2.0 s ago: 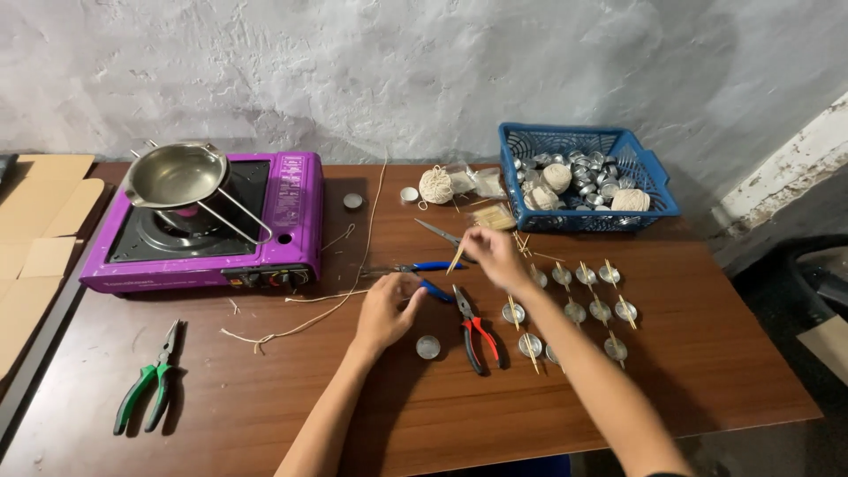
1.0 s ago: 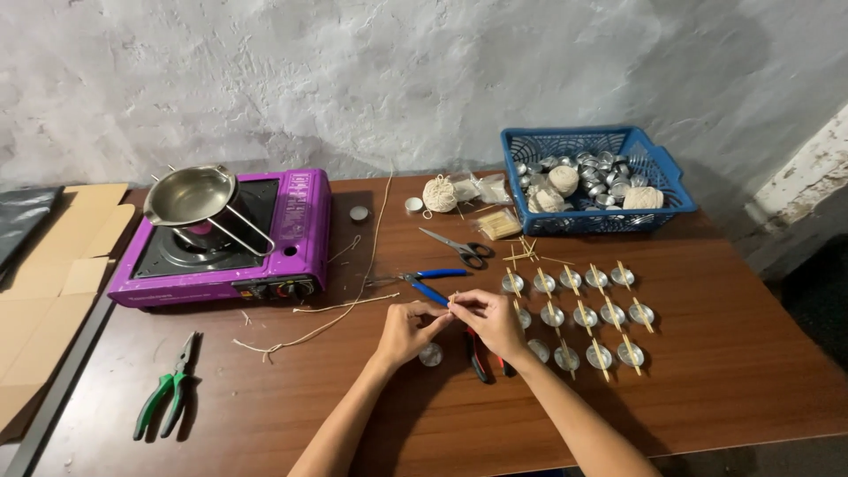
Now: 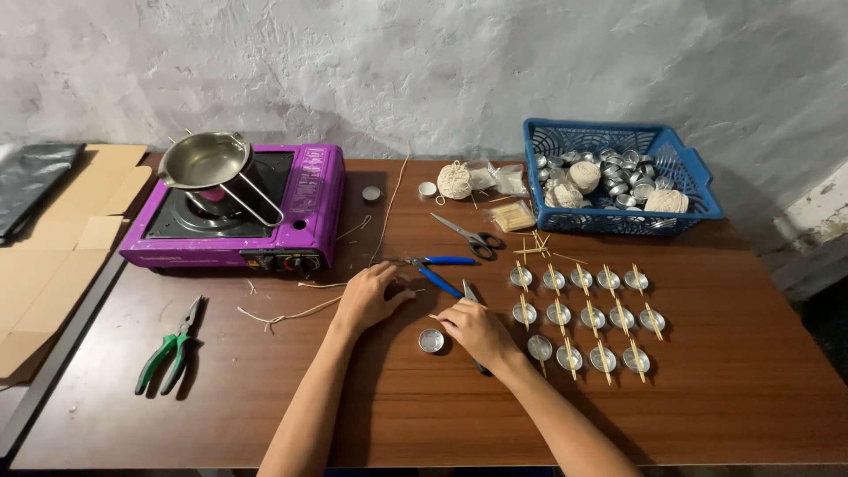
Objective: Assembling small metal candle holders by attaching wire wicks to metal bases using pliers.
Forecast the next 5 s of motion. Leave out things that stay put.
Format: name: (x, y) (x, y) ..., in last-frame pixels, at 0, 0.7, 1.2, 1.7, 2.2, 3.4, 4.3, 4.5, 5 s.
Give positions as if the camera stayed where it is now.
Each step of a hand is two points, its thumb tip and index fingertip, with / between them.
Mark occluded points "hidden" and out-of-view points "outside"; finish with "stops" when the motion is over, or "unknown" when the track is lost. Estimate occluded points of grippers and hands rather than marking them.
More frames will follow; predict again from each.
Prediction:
small bundle of thin wire: hidden hidden (385, 259) (386, 251) (401, 264) (415, 277) stops
left hand: (411, 297)/(404, 279) (391, 269)/(386, 259) (390, 263)/(384, 256) (387, 252)/(381, 245) (401, 257)/(396, 255) (417, 275)/(414, 259) stops
right hand: (444, 322)/(441, 323) (438, 319)/(438, 309) (434, 287)/(446, 258) (428, 281)/(438, 252) (418, 254)/(418, 247) (423, 256)/(422, 246) (415, 278)/(416, 260) (423, 266)/(422, 262) (431, 262)/(428, 259)

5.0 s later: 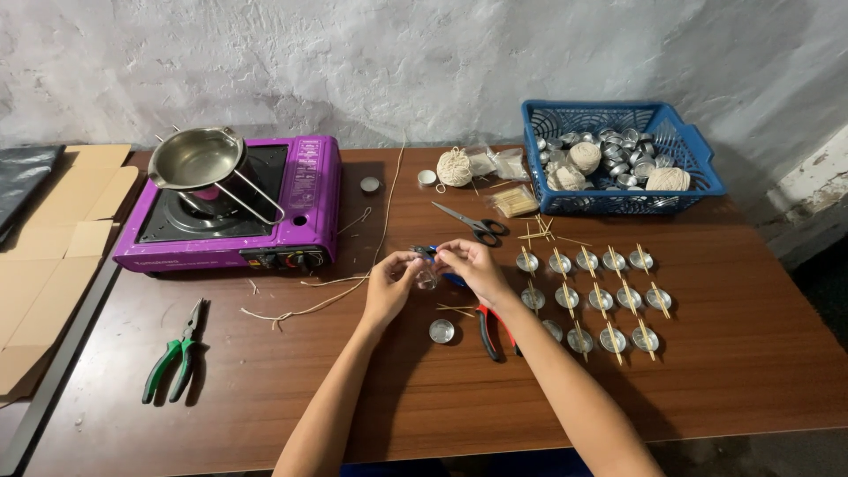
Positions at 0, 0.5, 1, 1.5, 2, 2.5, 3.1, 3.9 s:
small bundle of thin wire: (425, 272) (422, 272) (421, 271) (423, 269) (412, 268) stops
left hand: (423, 261)/(421, 254) (417, 255)/(414, 249) (418, 259)/(414, 244) (428, 259)/(421, 253) (421, 258)/(416, 254) (419, 258)/(414, 253) (406, 253)/(400, 253) (408, 255)/(402, 254)
right hand: (439, 252)/(435, 248) (432, 262)/(429, 251) (431, 265)/(431, 245) (434, 258)/(436, 245) (445, 265)/(445, 247) (446, 278)/(451, 251) (453, 272)/(464, 278) (455, 277)/(471, 284)

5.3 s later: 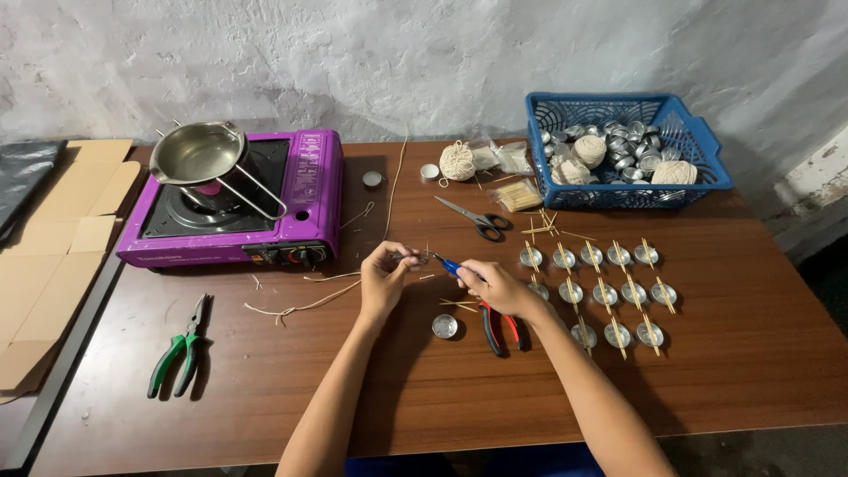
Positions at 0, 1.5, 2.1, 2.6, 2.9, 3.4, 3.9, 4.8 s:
blue-handled wire cutters: (453, 266) (450, 271) (453, 271) (461, 271) (448, 258) (439, 253) stops
small bundle of thin wire: (412, 258) (410, 262) (410, 262) (400, 260) (396, 264) hidden hidden hidden
left hand: (417, 255)/(408, 255) (418, 257)/(409, 258) (415, 257)/(408, 259) (405, 261)/(401, 251) (401, 265)/(393, 260) (400, 260)/(386, 256) stops
right hand: (458, 271)/(458, 284) (458, 275)/(452, 287) (461, 279)/(457, 283) (461, 281)/(461, 271) (443, 271)/(458, 253) (450, 208)/(450, 203) (440, 192)/(440, 192) (452, 206)/(445, 193)

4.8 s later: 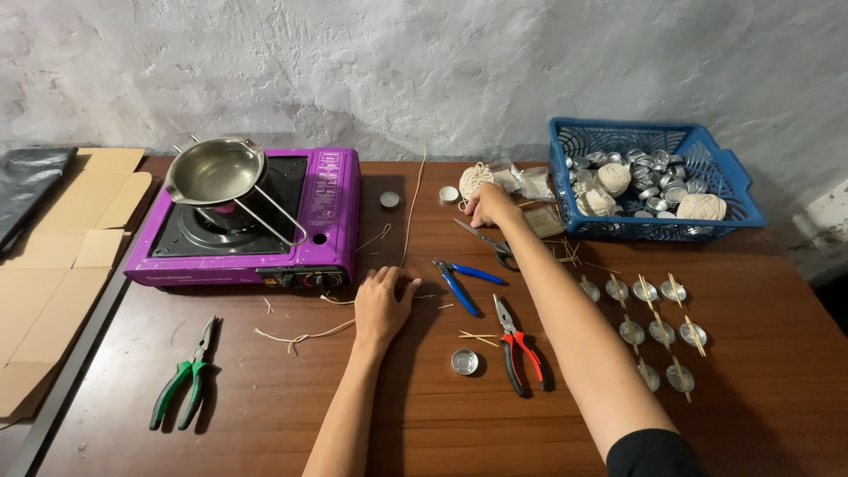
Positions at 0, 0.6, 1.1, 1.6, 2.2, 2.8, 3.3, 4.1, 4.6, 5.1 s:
pair of wooden toothpicks: (478, 337) (478, 337) (478, 337) (478, 337) (481, 341) (478, 324) (487, 317) (496, 312) (492, 315) (489, 314)
short piece of thin wire: hidden hidden hidden (464, 222) (437, 284) (453, 297) (478, 313) (466, 301) (483, 315) (483, 313)
left hand: (418, 283)/(406, 280) (448, 219)/(452, 213) (454, 212)/(449, 207) (455, 228)/(453, 223) (437, 277)/(441, 275) (459, 297)/(456, 290) (481, 311)/(480, 307) (468, 307)/(461, 292) (487, 321)/(472, 290) (488, 319)/(472, 293)
right hand: (472, 228)/(465, 215) (473, 225)/(468, 215) (477, 223)/(469, 212) (474, 231)/(467, 226) (488, 333)/(486, 327) (479, 328)/(480, 326) (483, 325)/(479, 324) (496, 312)/(493, 309) (492, 319)/(487, 307) (490, 320)/(486, 307)

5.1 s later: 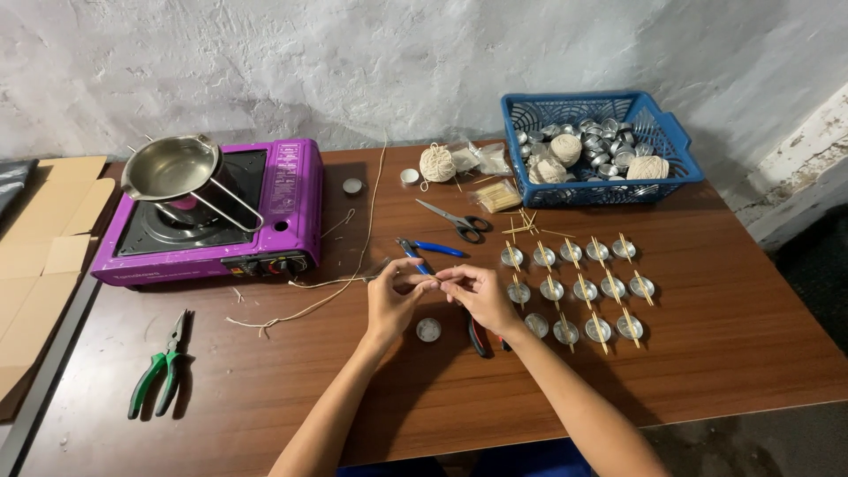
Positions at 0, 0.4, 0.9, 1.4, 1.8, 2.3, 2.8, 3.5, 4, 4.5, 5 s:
left hand: (439, 283)/(424, 261) (440, 282)/(424, 265) (440, 279)/(424, 265) (440, 280)/(423, 259) (436, 279)/(421, 255) (430, 285)/(429, 282) (434, 287)/(427, 286) (431, 278)/(433, 281) (436, 276)/(427, 266) stops
right hand: (441, 284)/(438, 273) (442, 283)/(438, 276) (448, 279)/(440, 283) (454, 283)/(441, 288) (455, 281)/(440, 284) (448, 284)/(440, 288) (439, 291)/(433, 294) (440, 282)/(432, 283) (445, 275)/(436, 272) stops

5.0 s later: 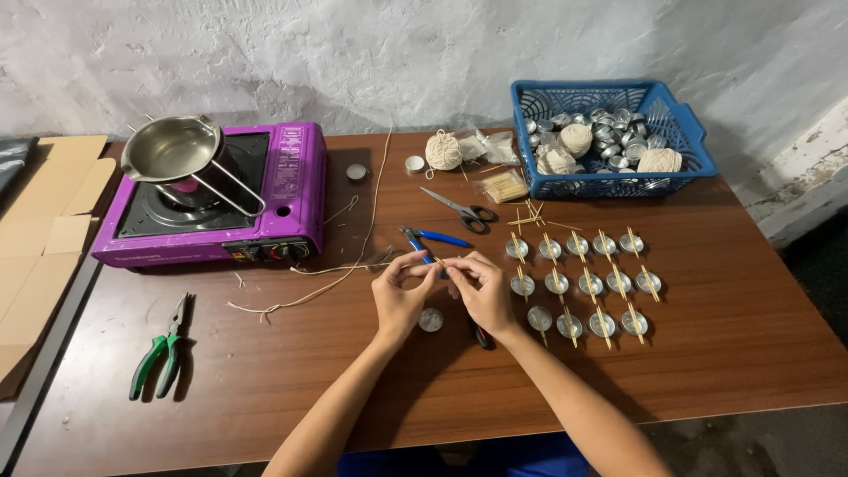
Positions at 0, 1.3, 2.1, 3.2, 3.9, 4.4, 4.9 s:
pair of wooden toothpicks: (444, 266) (442, 272) (443, 269) (444, 267) (444, 270) (440, 276) (435, 290)
short piece of thin wire: (439, 264) (437, 271) (439, 267) (440, 265) (440, 269) (436, 275) (431, 290)
left hand: (439, 269)/(427, 251) (436, 268)/(439, 260) (440, 270)/(438, 267) (440, 270)/(438, 269) (436, 271)/(436, 268) (436, 276)/(429, 263) (438, 289)/(428, 278)
right hand: (449, 268)/(442, 260) (443, 276)/(440, 277) (445, 269)/(443, 267) (446, 267)/(442, 263) (446, 272)/(444, 268) (439, 282)/(437, 274) (435, 294)/(433, 292)

